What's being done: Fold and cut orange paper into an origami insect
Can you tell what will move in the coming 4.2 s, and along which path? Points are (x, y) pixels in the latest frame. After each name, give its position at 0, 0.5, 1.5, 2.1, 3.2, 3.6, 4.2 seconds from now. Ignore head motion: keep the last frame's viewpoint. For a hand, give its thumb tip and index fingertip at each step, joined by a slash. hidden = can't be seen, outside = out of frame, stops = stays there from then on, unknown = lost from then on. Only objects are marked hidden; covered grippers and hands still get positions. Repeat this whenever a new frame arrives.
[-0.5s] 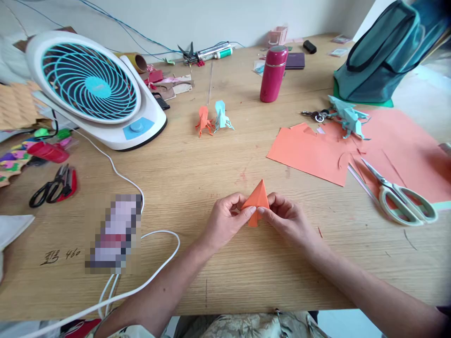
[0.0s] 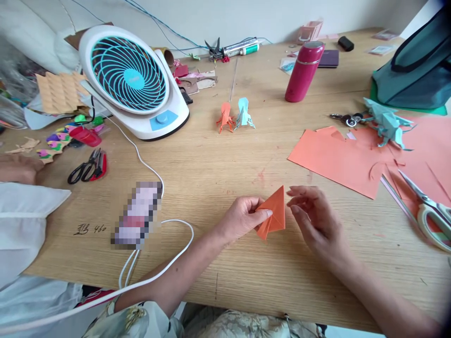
folded orange paper: (273, 212) (278, 201) (267, 204) (270, 210) (273, 208) (271, 208) (267, 208)
left hand: (276, 213)/(272, 217) (263, 194)/(272, 209) (262, 207)/(269, 181) (254, 205)/(276, 190) (264, 201)/(265, 207) (267, 203)/(267, 210) (262, 194)/(262, 207)
right hand: (293, 208)/(289, 192) (285, 211)/(282, 208) (270, 221)/(272, 190) (279, 214)/(269, 192) (272, 217)/(271, 196) (274, 220)/(270, 206) (274, 223)/(270, 216)

